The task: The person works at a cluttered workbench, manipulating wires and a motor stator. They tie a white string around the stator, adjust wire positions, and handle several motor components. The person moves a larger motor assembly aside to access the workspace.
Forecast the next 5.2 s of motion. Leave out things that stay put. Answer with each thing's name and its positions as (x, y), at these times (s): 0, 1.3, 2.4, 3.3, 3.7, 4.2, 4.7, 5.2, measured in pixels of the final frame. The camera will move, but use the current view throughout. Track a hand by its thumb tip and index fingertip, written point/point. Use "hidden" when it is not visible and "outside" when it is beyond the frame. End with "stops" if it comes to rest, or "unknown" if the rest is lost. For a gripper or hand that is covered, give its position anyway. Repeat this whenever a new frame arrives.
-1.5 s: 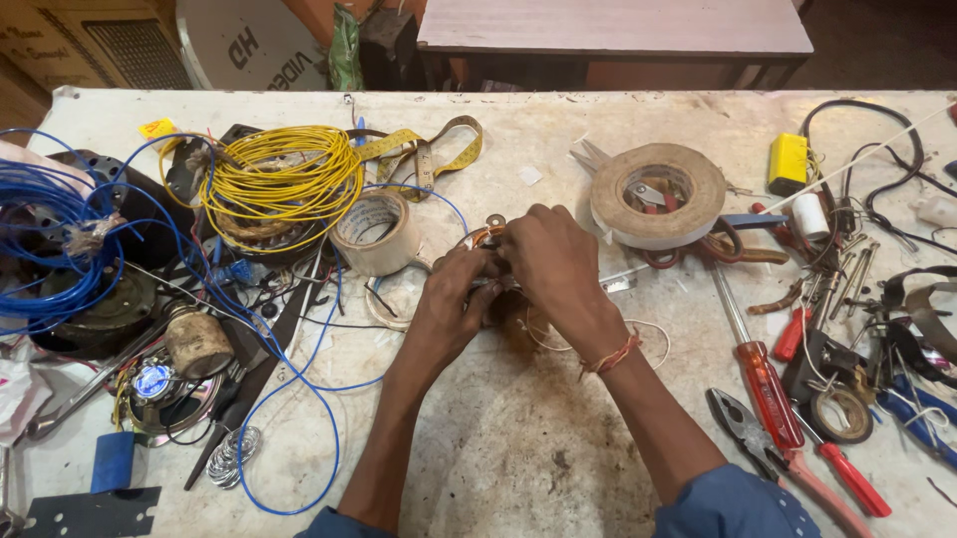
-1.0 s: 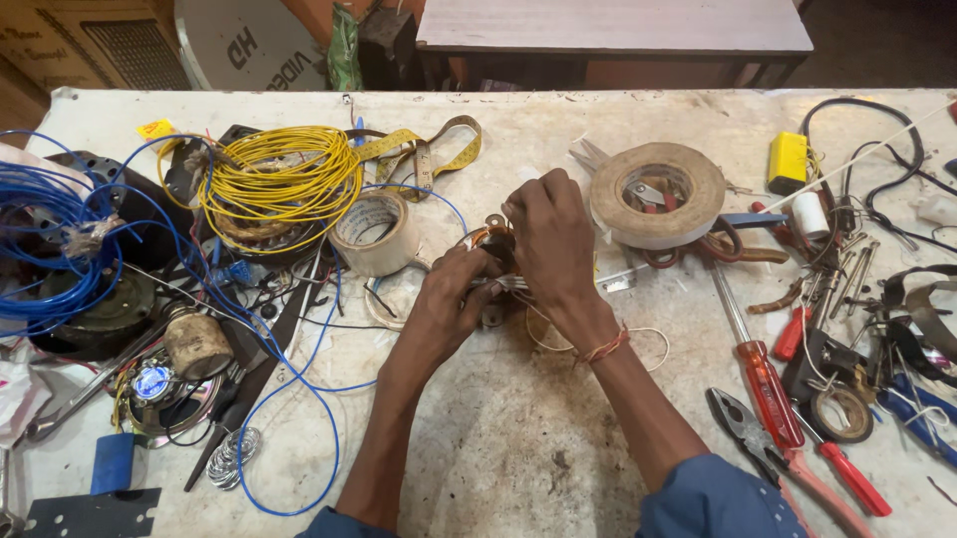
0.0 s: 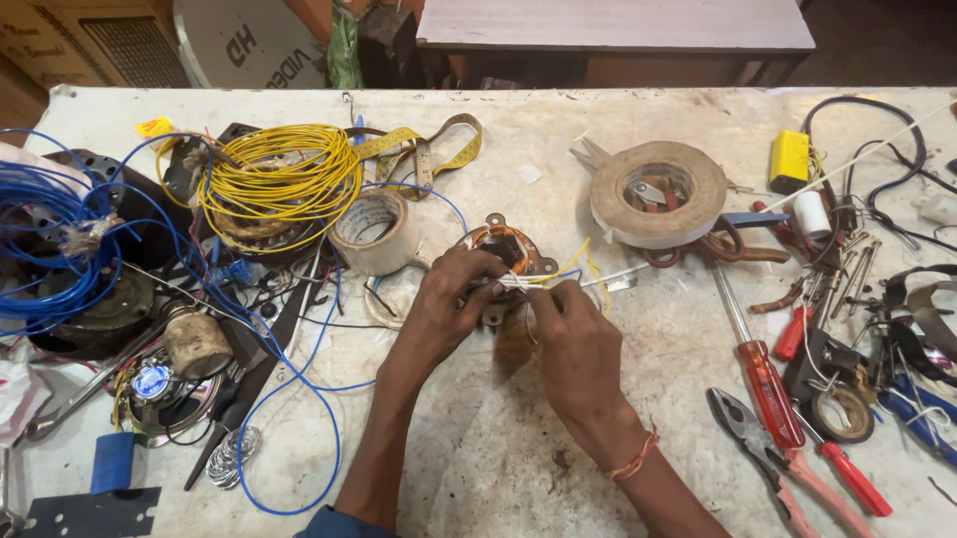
white string: (531, 306) (565, 350) (534, 314) (545, 420) (612, 391) (615, 396) (731, 251) (606, 483)
right hand: (545, 317)/(533, 293) (862, 389)/(829, 369) (524, 340)/(534, 338) (573, 343)/(579, 328) (488, 338)/(511, 335) (477, 345)/(485, 340) (917, 298)/(879, 281) (550, 303)/(559, 284)

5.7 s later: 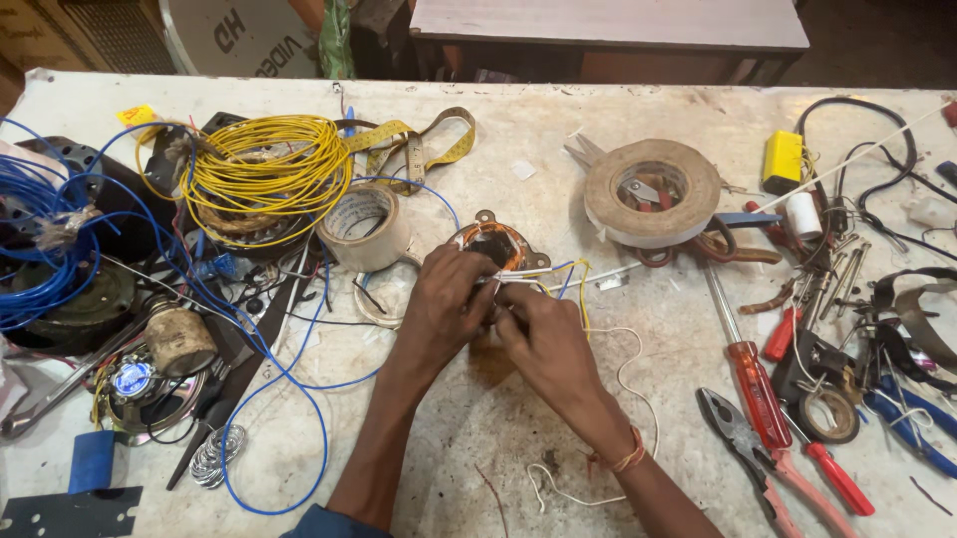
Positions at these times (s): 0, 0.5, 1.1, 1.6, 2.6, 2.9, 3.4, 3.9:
white string: (628, 381) (630, 374) (624, 377) (575, 336) (627, 380) stops
right hand: (503, 313)/(501, 303) (512, 300)/(509, 294) (548, 276)/(532, 301) (559, 309)/(550, 323) (525, 323)/(522, 290) (511, 294)/(514, 273) (519, 329)/(507, 312) (522, 359)/(507, 339)

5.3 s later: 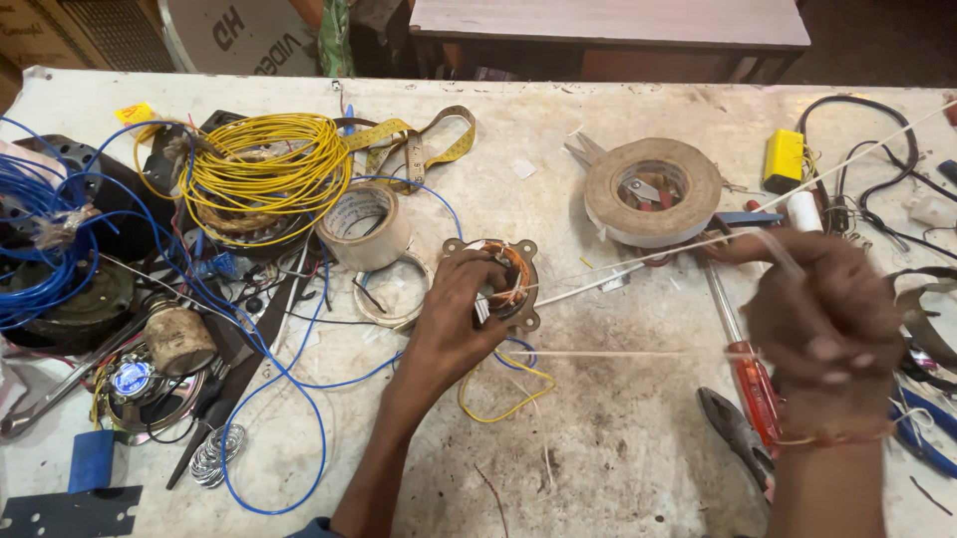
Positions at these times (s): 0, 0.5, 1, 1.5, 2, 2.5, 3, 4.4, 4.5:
white string: (673, 251) (658, 306) (685, 347) (654, 348) (659, 348) (659, 350) (606, 263) (589, 280) (588, 280)
left hand: (499, 318)/(499, 283) (492, 319)/(489, 286) (492, 319)/(487, 290) (489, 322)/(488, 288) (494, 327)/(489, 288) (468, 333)/(485, 293) (468, 326)/(482, 306) (490, 320)/(493, 293) (488, 323)/(493, 287)
right hand: (844, 280)/(778, 257) (905, 220)/(883, 202) (567, 301)/(571, 264) (516, 333)/(519, 297) (531, 321)/(525, 303) (536, 312)/(522, 317) (621, 245)/(611, 258) (583, 306)/(576, 311) (590, 304)/(589, 305)

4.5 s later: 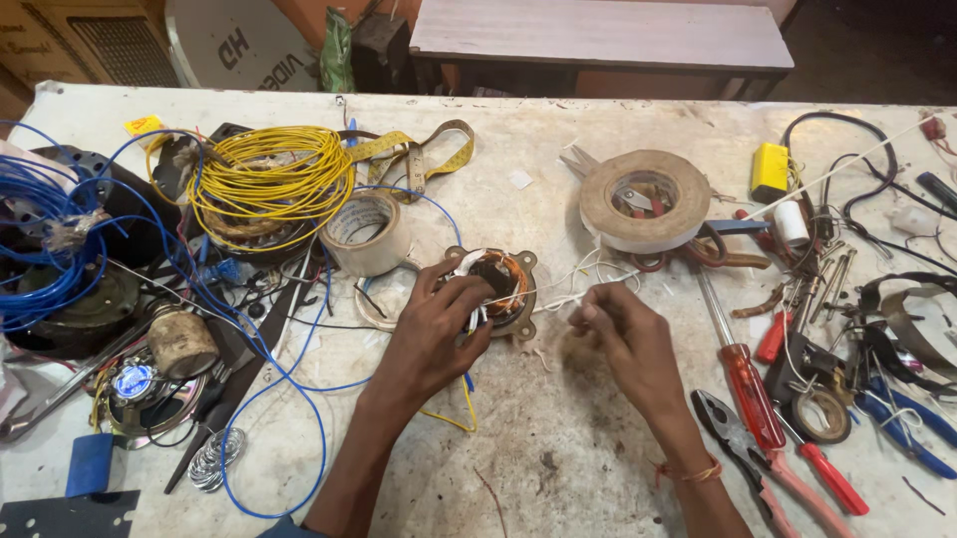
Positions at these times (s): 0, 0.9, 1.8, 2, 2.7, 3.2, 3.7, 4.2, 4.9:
white string: (583, 284) (589, 285) (578, 290) (570, 303) (564, 326) (558, 333) (559, 324) (560, 324) (576, 315)
left hand: (485, 325)/(491, 289) (483, 324)/(484, 289) (544, 347)/(555, 315) (547, 341)/(555, 303) (542, 330)/(535, 327) (529, 325)/(520, 330) (540, 331)/(528, 329) (536, 334)/(526, 330) (532, 329)/(520, 331)
right hand: (585, 307)/(584, 308) (574, 350)/(565, 329) (560, 328)/(555, 310) (561, 318)/(556, 309) (549, 343)/(543, 336) (556, 352)/(550, 357) (570, 336)/(571, 327) (572, 337)/(573, 322) (604, 314)/(610, 306)

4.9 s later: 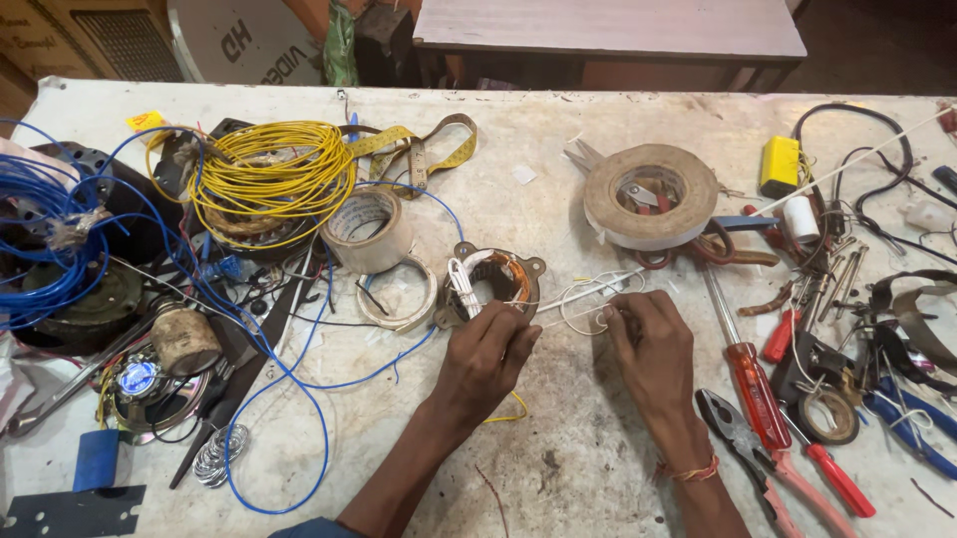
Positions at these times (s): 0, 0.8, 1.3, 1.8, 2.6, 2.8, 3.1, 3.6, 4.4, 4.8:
white string: (580, 314) (578, 312) (578, 312) (577, 313) (545, 296) (545, 301) (545, 301) (545, 295) (558, 302) (557, 301)
short thin copper wire piece: (493, 498) (493, 498) (493, 498) (506, 391) (525, 237) (527, 236) (530, 237) (531, 246) (546, 256) (553, 262)
left hand: (535, 329)/(522, 331) (509, 311)/(503, 308) (506, 303)/(499, 303) (502, 299)/(500, 303) (522, 234)/(527, 237) (531, 240)/(534, 246) (535, 245)/(537, 248) (522, 240)/(514, 230) (545, 260)/(541, 258) (548, 266)/(547, 260)
right hand: (609, 312)/(615, 304) (672, 294)/(680, 265) (527, 489)/(505, 468) (553, 472)/(543, 454) (550, 264)/(548, 254) (547, 264)/(552, 242) (540, 259)/(543, 251) (553, 250)/(552, 252) (555, 257)/(551, 253) (559, 256)/(558, 260)

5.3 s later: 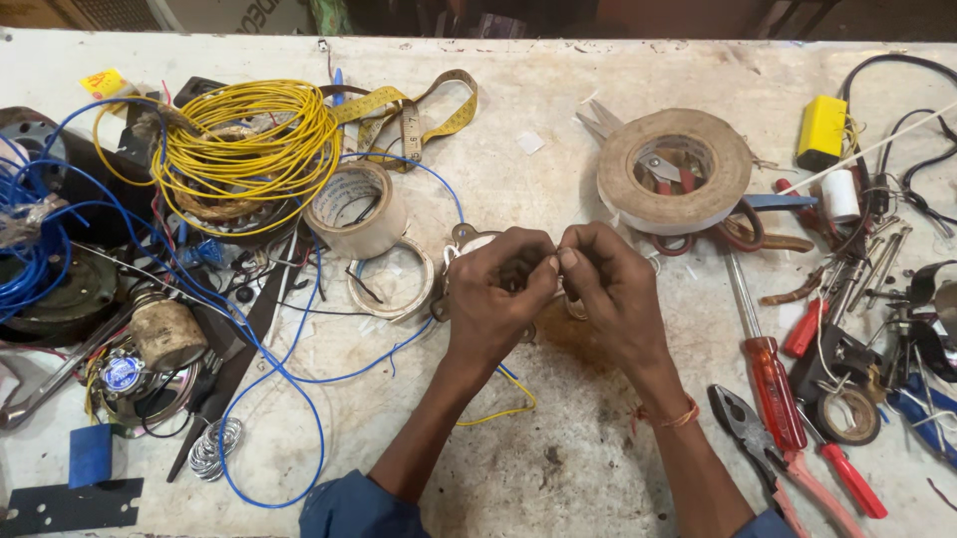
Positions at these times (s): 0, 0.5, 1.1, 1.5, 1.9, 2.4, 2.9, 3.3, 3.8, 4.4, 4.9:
short thin copper wire piece: (558, 254) (560, 249) (562, 249) (562, 251) (562, 250) (560, 251) (562, 251) (562, 254) (562, 255) (560, 251) (538, 251)
left hand: (551, 259)/(548, 252) (551, 256)/(552, 248) (551, 255)/(552, 250) (554, 256)/(554, 251) (554, 256)/(552, 251) (552, 255)/(551, 249) (551, 255)/(546, 245) (556, 259)/(549, 248) (553, 261)/(556, 240) (556, 257)/(558, 245) (520, 233)/(526, 239)

